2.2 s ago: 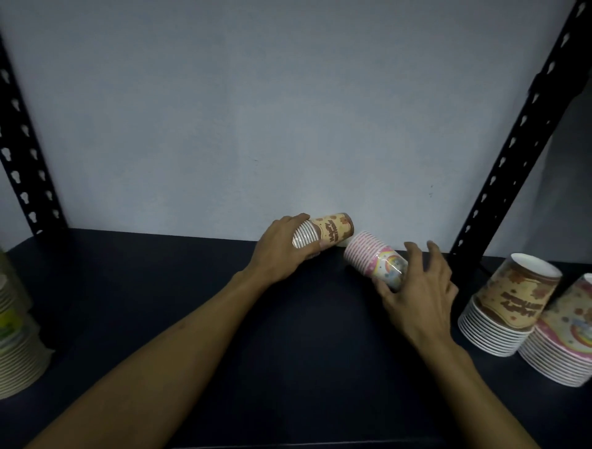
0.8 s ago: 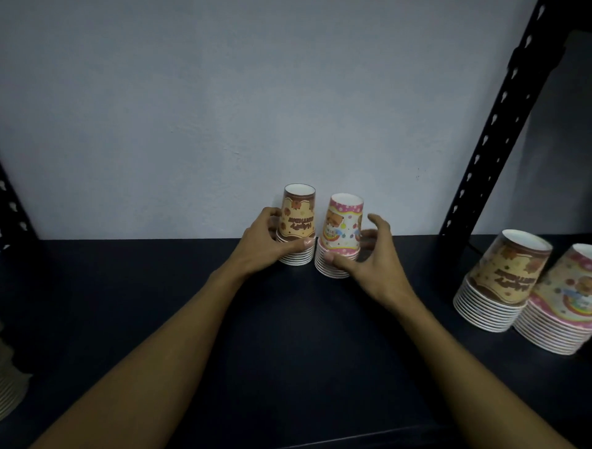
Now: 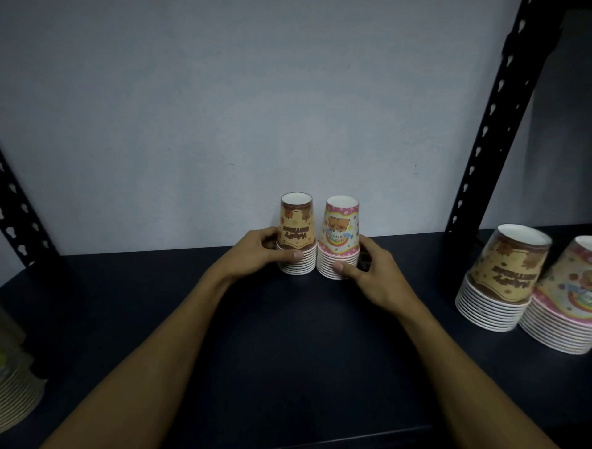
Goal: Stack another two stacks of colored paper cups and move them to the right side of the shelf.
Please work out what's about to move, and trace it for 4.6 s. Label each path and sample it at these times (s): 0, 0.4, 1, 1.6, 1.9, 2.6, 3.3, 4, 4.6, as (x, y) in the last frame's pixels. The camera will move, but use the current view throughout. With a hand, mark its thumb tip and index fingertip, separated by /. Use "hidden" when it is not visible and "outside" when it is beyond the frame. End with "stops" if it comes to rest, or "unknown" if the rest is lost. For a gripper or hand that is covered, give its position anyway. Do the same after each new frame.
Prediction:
brown birthday paper cup stack: (297, 233) (297, 235) (297, 236) (311, 250) (343, 276) (473, 309) (498, 308) (483, 281) (474, 293)
pink teddy bear paper cup stack: (339, 237) (340, 237) (339, 238) (359, 255) (406, 292) outside outside outside outside
left hand: (299, 256)/(295, 235) (302, 261)/(293, 232) (303, 264)/(294, 234) (319, 283)/(309, 250) (357, 325)/(342, 276) (535, 388)/(487, 312) (553, 310)/(559, 251) (526, 280)/(522, 227) (435, 365)/(397, 312)
right hand: (333, 264)/(344, 234) (333, 266)/(349, 238) (334, 264)/(345, 234) (352, 285)/(366, 250) (398, 330)/(414, 284) outside outside outside (514, 395)/(525, 372)

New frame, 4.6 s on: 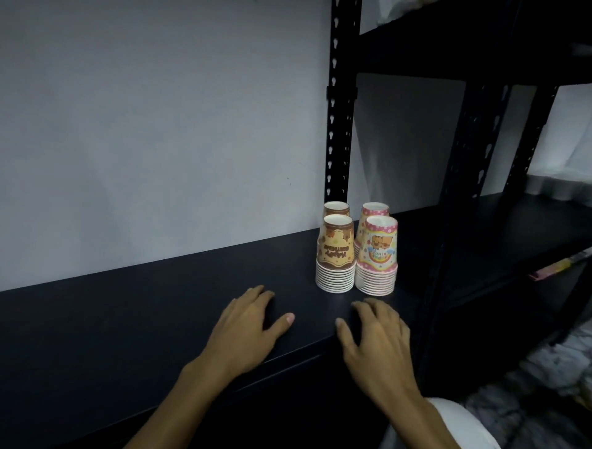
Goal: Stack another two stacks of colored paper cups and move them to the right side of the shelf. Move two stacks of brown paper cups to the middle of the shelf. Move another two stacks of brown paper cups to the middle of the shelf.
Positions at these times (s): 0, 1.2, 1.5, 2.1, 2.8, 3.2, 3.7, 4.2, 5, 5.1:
tan paper cup stack with yellow label: hidden outside outside outside (111, 248) (116, 241) (114, 241) (110, 241) (81, 214) (81, 214)
tan paper cup stack with yellow label: hidden outside outside outside (124, 241) (128, 232) (120, 231) (119, 234) (54, 241) (54, 241)
left hand: (292, 313)/(273, 286) outside outside outside (128, 268)/(111, 242) (135, 271)/(119, 251) (137, 270)/(121, 257) (135, 274)/(113, 275) (85, 369)/(64, 331) (38, 387)/(18, 324)
right hand: (338, 317)/(351, 305) outside outside outside (137, 255)/(148, 228) (146, 267)/(154, 242) (145, 269)/(154, 245) (139, 277)/(162, 247) (141, 322)/(153, 302) (113, 337)/(121, 315)

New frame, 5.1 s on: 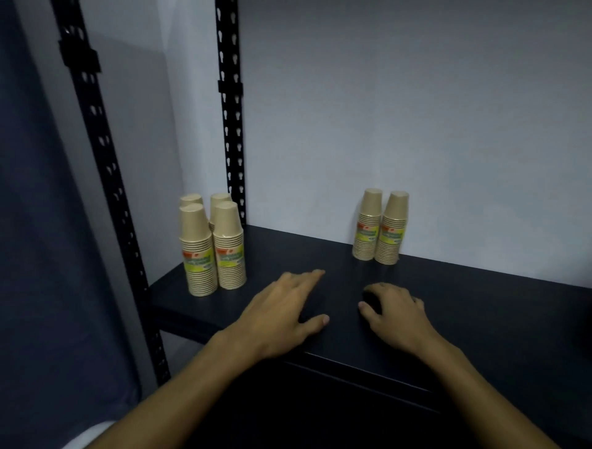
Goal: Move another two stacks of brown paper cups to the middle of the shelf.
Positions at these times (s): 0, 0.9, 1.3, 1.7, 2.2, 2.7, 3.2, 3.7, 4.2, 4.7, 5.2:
tan paper cup stack with yellow label: (198, 250) (224, 253) (322, 254) (374, 255) (372, 252) (372, 236) (372, 230) (373, 228) (373, 226) (365, 225) (365, 225)
tan paper cup stack with yellow label: (229, 245) (254, 252) (351, 257) (403, 260) (401, 257) (398, 241) (396, 235) stops
left hand: (330, 313)/(324, 263) (226, 228)/(212, 205) (328, 230)/(318, 208) (380, 237)/(367, 212) (377, 286)/(366, 260) (380, 269)/(363, 246) (374, 262)/(361, 246) (372, 260)/(361, 244) (374, 262)/(359, 246) (370, 268)/(346, 252) (350, 290)/(332, 268)
right hand: (359, 300)/(362, 286) (249, 253)/(260, 225) (349, 262)/(360, 234) (398, 267)/(411, 243) (387, 287)/(397, 257) (385, 268)/(393, 247) (381, 264)/(398, 247) (381, 262)/(395, 246) (381, 262)/(394, 249) (376, 270)/(400, 256) (389, 290)/(409, 277)

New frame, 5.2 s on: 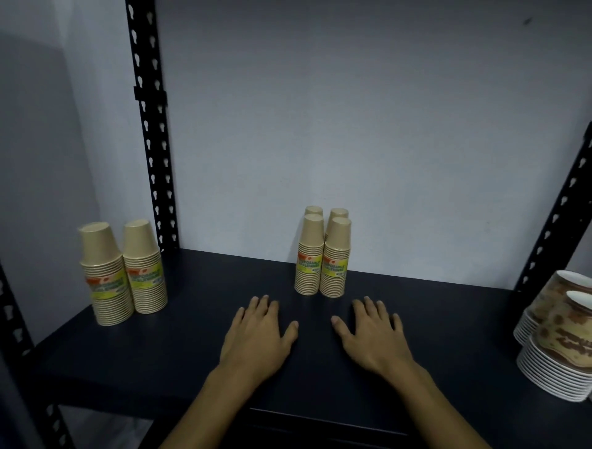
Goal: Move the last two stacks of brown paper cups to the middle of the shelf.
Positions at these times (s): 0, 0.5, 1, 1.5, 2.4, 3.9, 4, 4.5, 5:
tan paper cup stack with yellow label: (105, 274) (105, 274) (105, 274) (122, 273) (281, 286) (308, 267) stops
tan paper cup stack with yellow label: (144, 267) (144, 267) (144, 267) (159, 265) (314, 286) (338, 270) stops
left hand: (295, 319)/(276, 294) (237, 315)/(231, 281) (115, 243)/(81, 202) (140, 278)/(121, 261) (296, 313)/(283, 274) (322, 304)/(303, 279) (323, 303)/(302, 279) stops
right hand: (335, 314)/(354, 296) (270, 338)/(282, 321) (140, 248)/(167, 222) (154, 280)/(167, 247) (317, 305)/(321, 271) (330, 301)/(340, 279) (330, 301)/(339, 280) (327, 299)/(339, 281) (325, 300)/(341, 279)

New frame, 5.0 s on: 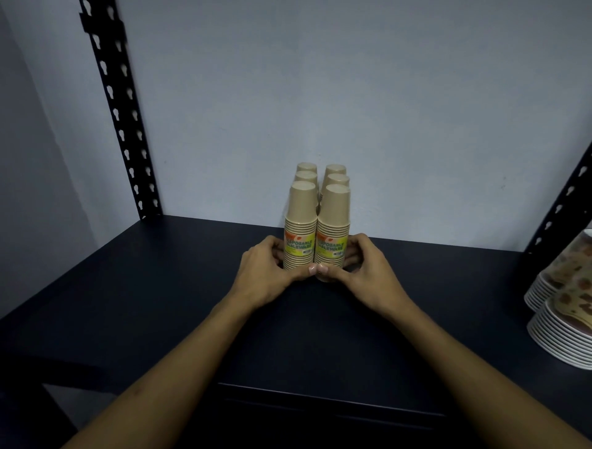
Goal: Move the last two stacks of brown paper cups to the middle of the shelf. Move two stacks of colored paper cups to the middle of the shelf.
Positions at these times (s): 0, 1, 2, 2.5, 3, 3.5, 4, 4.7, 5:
brown birthday paper cup stack: (565, 322) (565, 322) (565, 322) (565, 322) (565, 322) (565, 322) (565, 322) (590, 308) (538, 300)
tan paper cup stack with yellow label: (300, 231) (301, 232) (282, 263) (280, 262) (279, 265) (282, 270) stops
tan paper cup stack with yellow label: (332, 233) (333, 233) (322, 267) (320, 266) (319, 270) stops
left hand: (317, 268)/(290, 248) (283, 187)/(300, 201) (275, 214)/(299, 232) (228, 233)/(252, 241) (280, 317)/(267, 287) (282, 330)/(238, 283) (433, 386)/(396, 357) outside outside/(573, 226)
right hand: (318, 267)/(337, 243) (357, 195)/(314, 202) (347, 218)/(303, 229) (379, 240)/(349, 244) (319, 315)/(328, 295) (338, 329)/(360, 294) (499, 399)/(512, 357) outside outside

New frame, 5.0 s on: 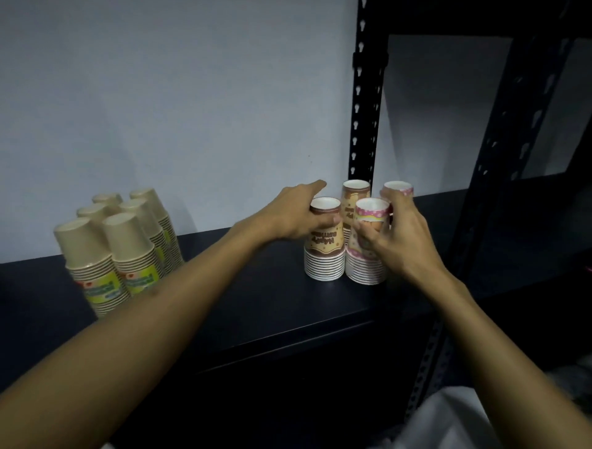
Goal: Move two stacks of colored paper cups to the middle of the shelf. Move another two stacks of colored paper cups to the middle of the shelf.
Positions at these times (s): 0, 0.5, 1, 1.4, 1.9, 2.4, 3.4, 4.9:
brown birthday paper cup stack: (325, 239) (234, 254) (201, 246) (194, 243) stops
pink teddy bear paper cup stack: (368, 241) (280, 247) (251, 242) (240, 236) (239, 236) stops
brown birthday paper cup stack: (354, 202) (354, 202) (354, 202) (354, 202) (354, 202) (354, 202) (354, 202) (350, 219)
pink teddy bear paper cup stack: (397, 194) (397, 194) (397, 194) (397, 194) (397, 194) (397, 194) (397, 194) (389, 212)
left hand: (339, 217)/(323, 182) (240, 231)/(233, 206) (204, 227)/(208, 206) (197, 223)/(200, 203) (198, 223)/(196, 206) (200, 222)/(196, 206) (201, 224)/(203, 197) (359, 247)/(339, 225)
right hand: (357, 223)/(377, 193) (262, 231)/(278, 196) (235, 223)/(247, 196) (224, 220)/(238, 198) (226, 218)/(235, 193) (231, 216)/(234, 197) (229, 216)/(241, 185) (383, 247)/(402, 231)

